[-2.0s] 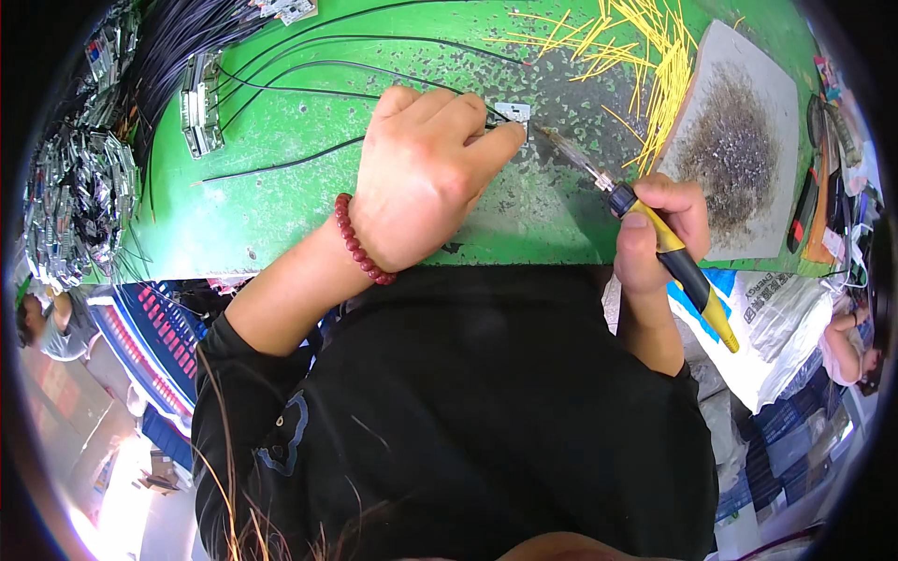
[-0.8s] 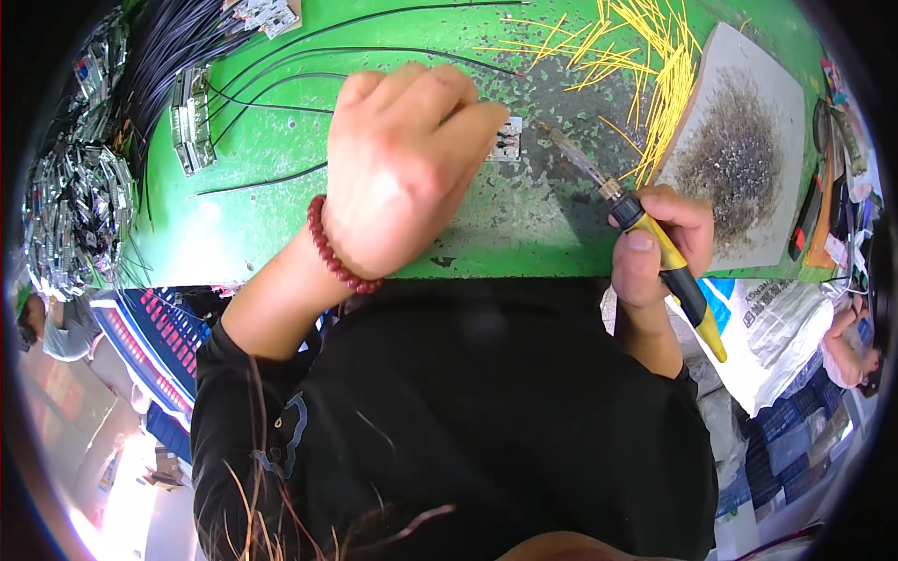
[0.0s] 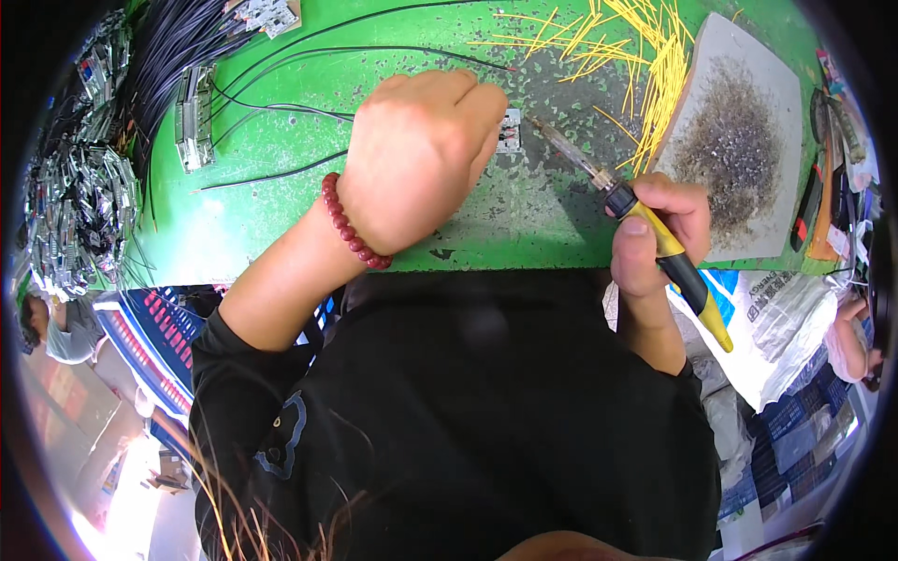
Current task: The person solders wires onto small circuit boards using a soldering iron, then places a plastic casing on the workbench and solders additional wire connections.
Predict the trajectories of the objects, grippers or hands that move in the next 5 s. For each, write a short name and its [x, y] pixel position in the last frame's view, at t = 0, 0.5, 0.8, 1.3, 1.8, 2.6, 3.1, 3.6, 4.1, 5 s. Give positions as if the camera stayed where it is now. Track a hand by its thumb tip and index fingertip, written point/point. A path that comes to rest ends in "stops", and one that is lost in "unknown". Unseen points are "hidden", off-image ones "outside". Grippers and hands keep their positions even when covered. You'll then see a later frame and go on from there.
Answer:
yellow and black soldering iron: [648, 229] [647, 230] [653, 232] [641, 228] [644, 225] [658, 233] [661, 243] [624, 169] [604, 128] [639, 162]
bunch of thin black wires: [309, 108] [313, 109] [315, 109] [314, 109] [307, 103] [295, 93] [274, 78] [275, 101] [279, 88] [281, 120]
right hand: [619, 222]/[642, 191] [619, 223]/[639, 192] [628, 222]/[645, 195] [614, 214]/[632, 191] [620, 214]/[635, 188] [635, 226]/[659, 197] [636, 233]/[653, 206] [557, 145]/[584, 90] [537, 93]/[550, 36] [563, 137]/[591, 92]

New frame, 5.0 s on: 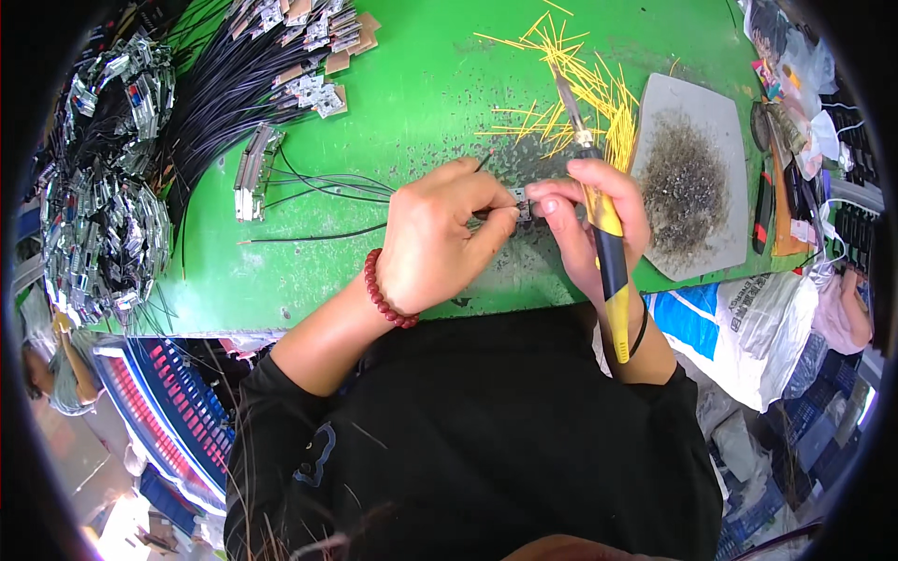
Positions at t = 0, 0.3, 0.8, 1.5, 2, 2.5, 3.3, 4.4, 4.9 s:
yellow and black soldering iron: [600, 208] [562, 207] [536, 203] [730, 259] [737, 261] [744, 265] [741, 269] [637, 262] [626, 260]
bunch of thin black wires: [351, 185] [348, 187] [386, 179] stops
left hand: [502, 208]/[500, 207] [503, 215]/[498, 207] [500, 221]/[500, 219] [481, 216]/[482, 211] [478, 212]/[479, 208] [477, 213]/[479, 209] [478, 213]/[480, 209] [495, 214]/[494, 212] [497, 213]/[496, 211]
right hand: [547, 199]/[562, 164] [544, 209]/[525, 186] [519, 209]/[507, 181] [724, 239]/[728, 226] [723, 243]/[734, 231] [737, 245]/[741, 236] [733, 260]/[734, 248] [621, 255]/[625, 239] [603, 255]/[613, 239]

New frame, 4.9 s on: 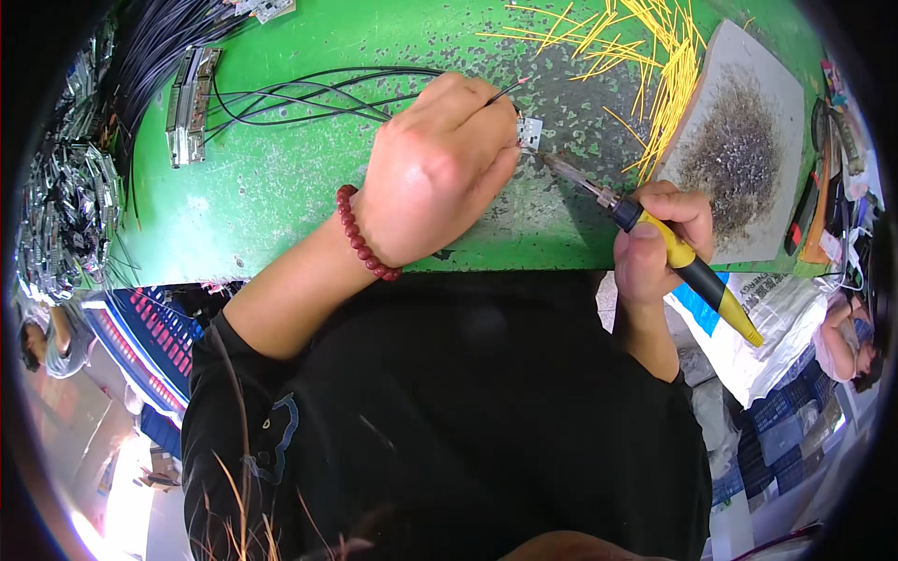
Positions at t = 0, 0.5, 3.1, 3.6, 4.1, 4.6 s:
bunch of thin black wires: [337, 93] hidden [325, 75] [329, 72] [314, 75] [312, 76]
right hand: [635, 225]/[650, 206] [650, 235]/[658, 209] [664, 225]/[672, 202] [666, 218]/[672, 198] stops

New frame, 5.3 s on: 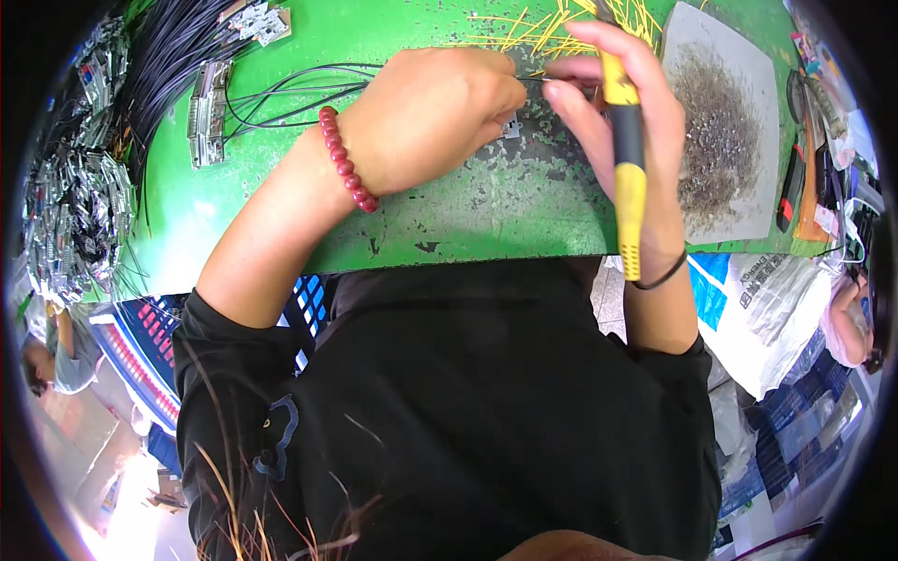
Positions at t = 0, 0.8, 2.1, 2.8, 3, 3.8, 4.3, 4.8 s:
yellow and black soldering iron: [622, 105] [633, 170] [582, 158] [647, 209] [639, 214] [643, 213] [643, 209] [642, 219]
bunch of thin black wires: [316, 86] [325, 90] stops
right hand: [557, 82]/[569, 32] [553, 138]/[588, 100] [545, 133]/[542, 109] [635, 199]/[620, 151] [613, 196]/[624, 174] [624, 199]/[634, 181] [628, 197]/[632, 177] [614, 198]/[625, 181]

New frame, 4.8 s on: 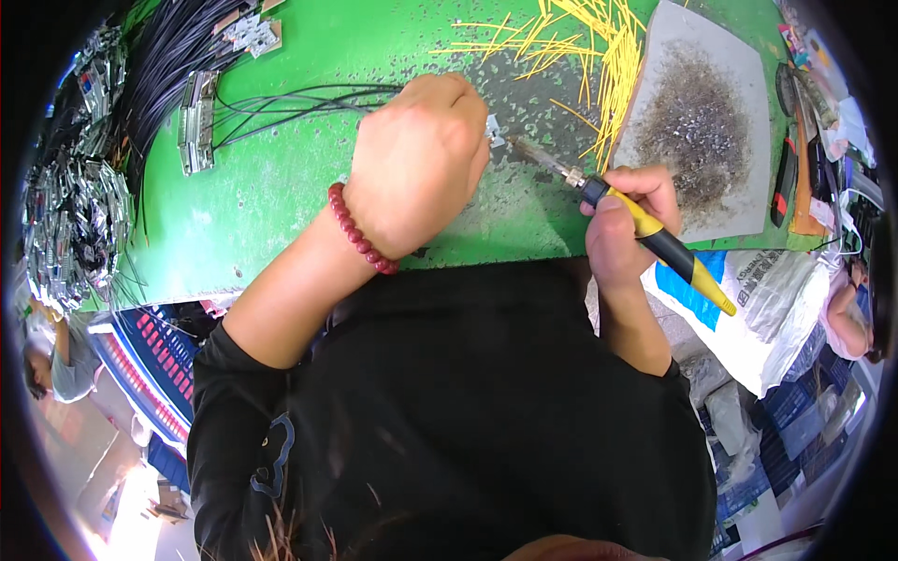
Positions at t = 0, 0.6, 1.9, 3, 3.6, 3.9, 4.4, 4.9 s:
right hand: [601, 198]/[612, 181] [579, 194]/[592, 183] [608, 202]/[618, 185] [619, 206]/[624, 180] [616, 203]/[623, 179] [595, 190]/[608, 176] [578, 189]/[593, 175] [612, 188]/[623, 167]

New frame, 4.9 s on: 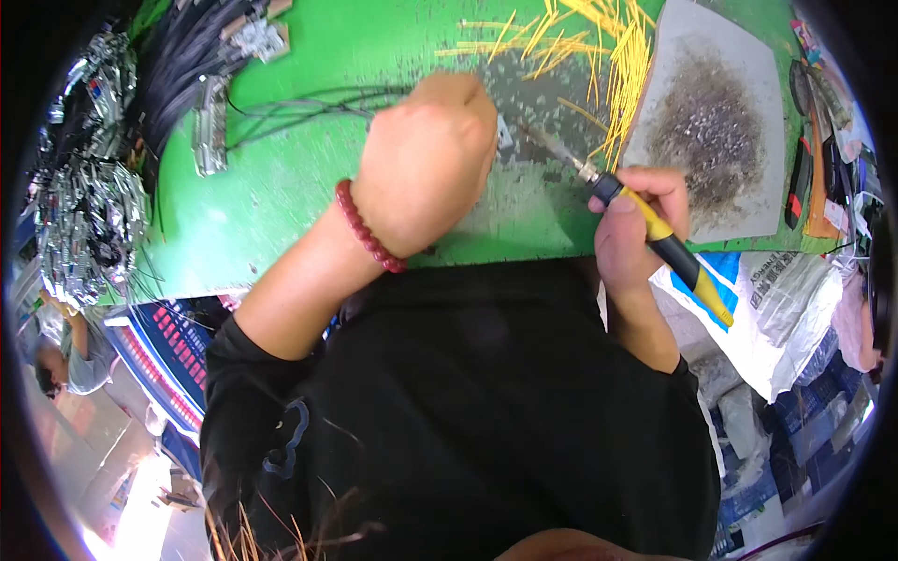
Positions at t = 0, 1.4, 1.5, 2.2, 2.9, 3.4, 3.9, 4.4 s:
yellow and black soldering iron: [638, 215] [632, 207] [636, 210] [714, 183] [626, 130] [573, 19] [611, 171] [626, 194]
small white circuit board: [502, 132] [498, 154] [498, 154] [498, 154] [498, 154] [498, 154] hidden hidden
bunch of thin black wires: [323, 104] [257, 131] stops
black plastic casing: hidden hidden hidden [532, 169] [464, 185] [428, 40] [418, 70] [418, 70]
right hand: [615, 196]/[627, 175] [595, 157]/[600, 135] [605, 161]/[609, 139] [657, 141]/[694, 126] [556, 99]/[552, 56] outside [536, 145]/[566, 112] [557, 156]/[590, 134]

